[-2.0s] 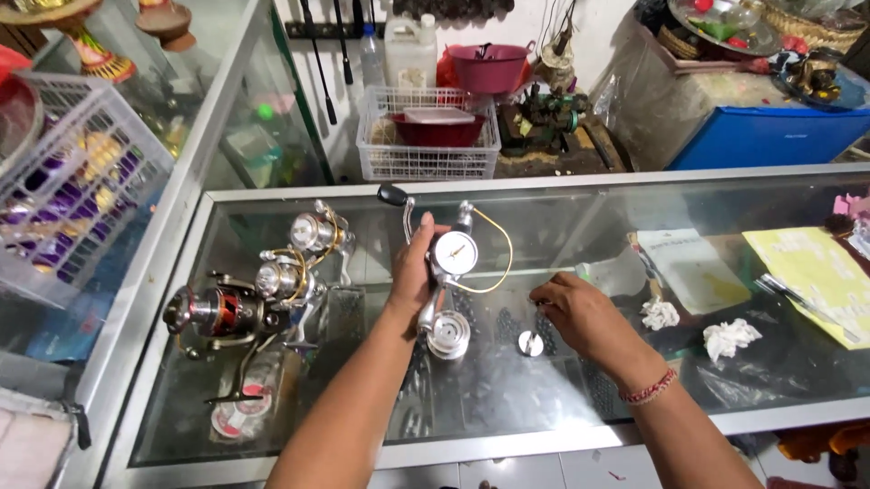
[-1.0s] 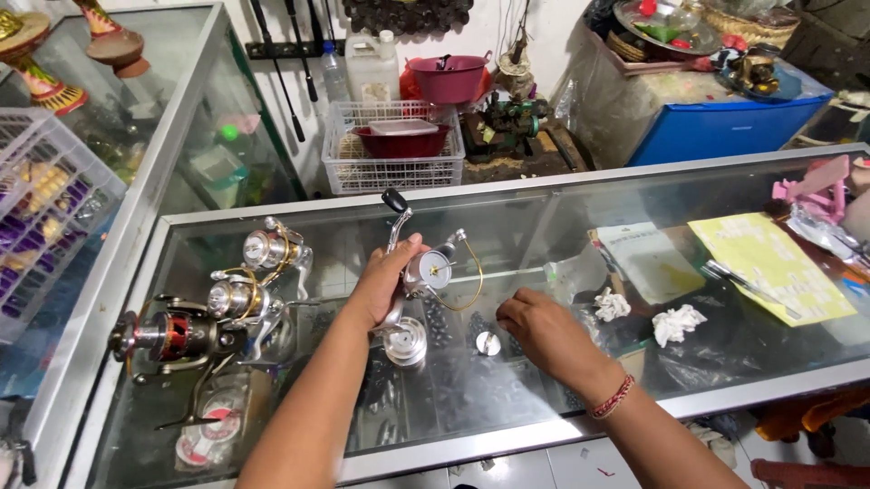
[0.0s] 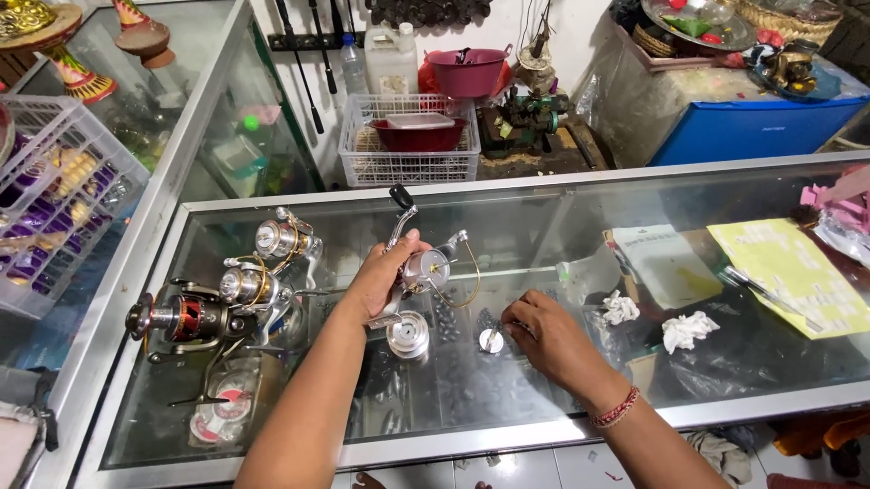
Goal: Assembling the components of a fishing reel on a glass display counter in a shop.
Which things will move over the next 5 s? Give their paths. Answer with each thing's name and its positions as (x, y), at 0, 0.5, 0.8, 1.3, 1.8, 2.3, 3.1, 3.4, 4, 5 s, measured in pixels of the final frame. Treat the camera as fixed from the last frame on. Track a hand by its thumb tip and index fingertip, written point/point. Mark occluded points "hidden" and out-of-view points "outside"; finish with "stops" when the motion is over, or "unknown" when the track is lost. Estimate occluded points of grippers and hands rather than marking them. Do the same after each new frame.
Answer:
silver reel body with gold bail wire: (426, 273) (426, 231) (461, 235) (529, 285) (539, 295) (541, 295) (534, 304) (533, 300) (529, 280) (525, 282)
silver crank handle with black knob: (405, 217) (382, 188) (404, 205) (474, 252) (483, 251) (483, 241) (482, 258) (482, 253) (477, 235) (468, 237)
left hand: (412, 233)/(423, 251) (406, 197)/(428, 217) (427, 212)/(463, 228) (505, 263)/(544, 271) (523, 277)/(542, 279) (527, 273)/(539, 275) (522, 282)/(554, 292) (527, 279)/(556, 284) (521, 262)/(553, 263) (515, 265)/(543, 267)
right hand: (506, 331)/(508, 330) (504, 332)/(509, 328) (504, 326)/(506, 315) (555, 325)/(556, 336) (549, 329)/(553, 340) (556, 327)/(551, 339) (561, 342)/(564, 317) (557, 334)/(559, 323) (543, 323)/(553, 301) (550, 324)/(552, 298)

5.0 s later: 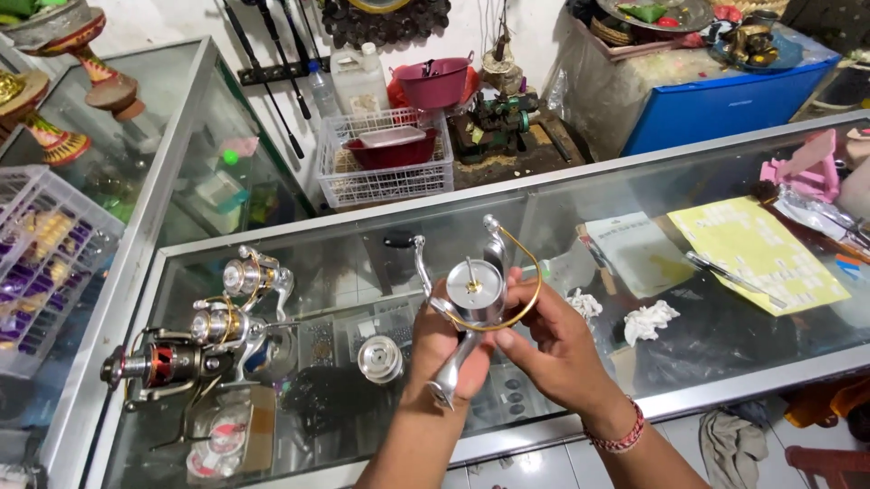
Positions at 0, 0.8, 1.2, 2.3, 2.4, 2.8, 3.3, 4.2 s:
silver reel body with gold bail wire: (474, 293) (479, 303) (481, 303) (468, 302) (469, 306) (470, 309) (470, 313) (467, 303)
silver crank handle with black knob: (419, 255) (415, 270) (418, 270) (405, 273) (405, 274) (407, 277) stops
left hand: (465, 278)/(495, 276) (460, 285)/(476, 283) (461, 280)/(479, 281) (465, 294)/(472, 289) (456, 288)/(470, 288) (454, 291)/(467, 288) (455, 295)/(466, 293) (459, 286)/(468, 289)
right hand: (496, 333)/(498, 308) (500, 337)/(504, 330) (515, 330)/(506, 322) (562, 333)/(548, 292) (558, 320)/(534, 298) (576, 339)/(545, 300) (577, 343)/(550, 299) (487, 338)/(493, 315)

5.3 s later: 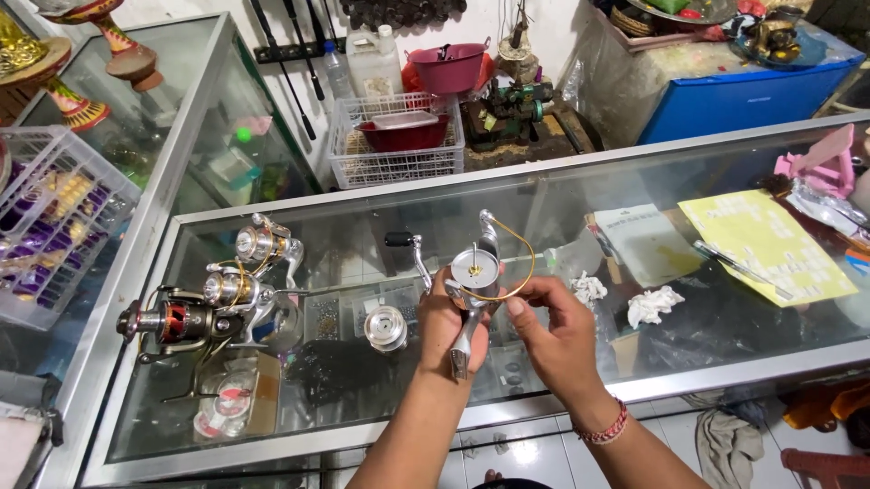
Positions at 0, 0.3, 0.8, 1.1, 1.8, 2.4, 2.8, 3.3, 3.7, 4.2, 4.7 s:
right hand: (513, 301)/(512, 293) (499, 312)/(510, 279) (494, 316)/(507, 288) (502, 309)/(504, 294) (496, 312)/(498, 297) (490, 311)/(494, 290) (497, 302)/(495, 309) (503, 305)/(509, 280) (499, 295)/(497, 287) (497, 307)/(505, 284) (506, 293)/(499, 309)

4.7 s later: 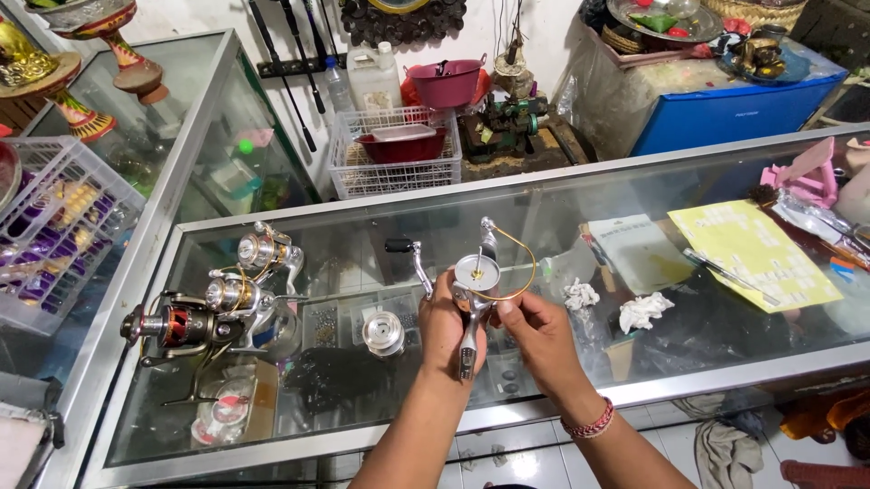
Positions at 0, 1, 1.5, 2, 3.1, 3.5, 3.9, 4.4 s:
silver reel body with gold bail wire: (476, 281) (475, 282) (475, 293) (458, 296) (429, 281) (420, 273) (420, 271) (477, 280)
silver crank handle with black knob: (416, 258) (415, 261) (415, 274) (396, 272) (353, 253) (349, 250) (343, 252) (354, 259)
left hand: (461, 267)/(468, 275) (456, 272)/(465, 280) (453, 283)/(462, 292) (440, 279)/(444, 289) (409, 266)/(419, 276) (405, 258)/(411, 258) (399, 259)/(399, 269) (406, 271)/(423, 257)
right hand: (501, 299)/(494, 315) (494, 316)/(497, 303) (499, 320)/(498, 305) (470, 322)/(477, 307) (437, 312)/(450, 297) (479, 303)/(485, 291) (478, 320)/(479, 300) (467, 359)/(458, 350)

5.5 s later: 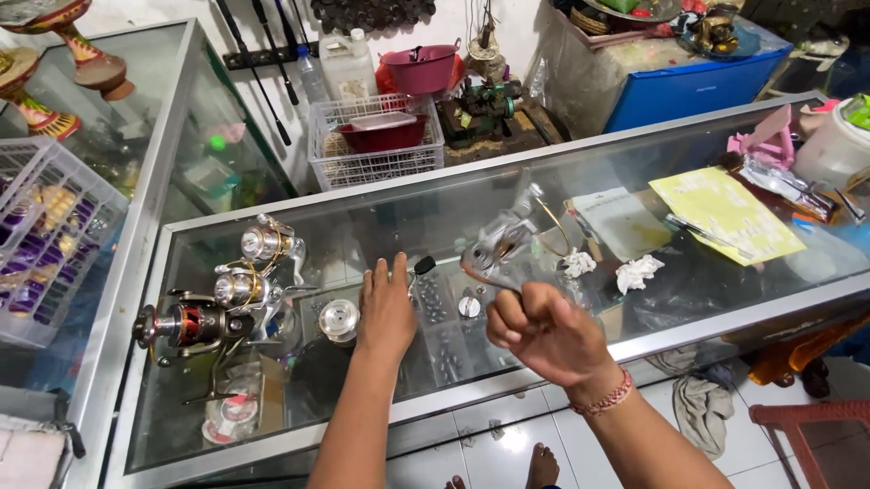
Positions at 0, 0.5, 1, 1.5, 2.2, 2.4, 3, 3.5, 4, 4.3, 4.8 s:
silver reel body with gold bail wire: (503, 242) (478, 198) (452, 144) (526, 120) (597, 197) (594, 256) (562, 309) (515, 344) (478, 370) (440, 362) (408, 368)
left hand: (399, 306)/(398, 255) (407, 322)/(408, 263) (551, 388)/(521, 304) (508, 318)/(445, 223) (485, 296)/(460, 251) (461, 320)/(453, 289) (497, 335)/(501, 307) (526, 374)/(520, 329) (500, 396)/(483, 342) (462, 387)/(452, 338) (430, 396)/(419, 343)
right hand: (563, 299)/(549, 320) (474, 262)/(505, 281) (419, 239)/(467, 260) (457, 216)/(491, 258) (593, 272)/(616, 298) (638, 325)/(652, 344) (622, 385)/(636, 393) (568, 381)/(596, 412) (547, 451)/(515, 435) (516, 319)/(509, 313) (462, 292)/(454, 287)

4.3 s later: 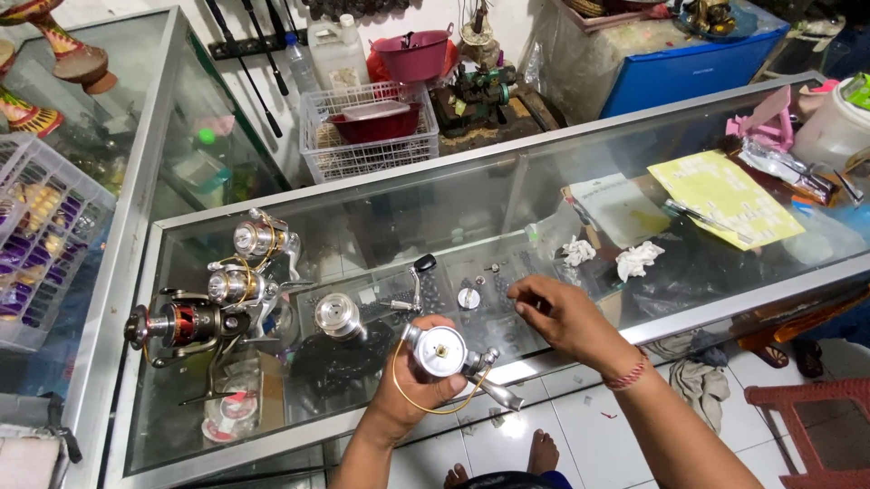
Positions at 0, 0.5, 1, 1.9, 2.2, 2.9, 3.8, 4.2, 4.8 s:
silver reel body with gold bail wire: (442, 355) (410, 361) (423, 335) (529, 275) (531, 265) (510, 271) (525, 275) stops
silver crank handle with black knob: (417, 281) (417, 281) (417, 281) (412, 270) (409, 259) (414, 267) (431, 306) (441, 305) (425, 281)
left hand: (466, 379)/(453, 330) (434, 389)/(421, 336) (450, 358)/(426, 311) (406, 315)/(421, 305) (412, 291)/(422, 282) (460, 304)/(455, 303) (477, 329)/(471, 329) (486, 327)/(482, 327) (479, 309)/(468, 301)
right hand: (517, 309)/(510, 303) (463, 284)/(455, 278) (492, 404)/(493, 415) (596, 302)/(610, 334) (597, 294)/(609, 331) (565, 316)/(577, 352) (595, 313)/(603, 348) (592, 317)/(601, 350) (552, 339)/(576, 365)

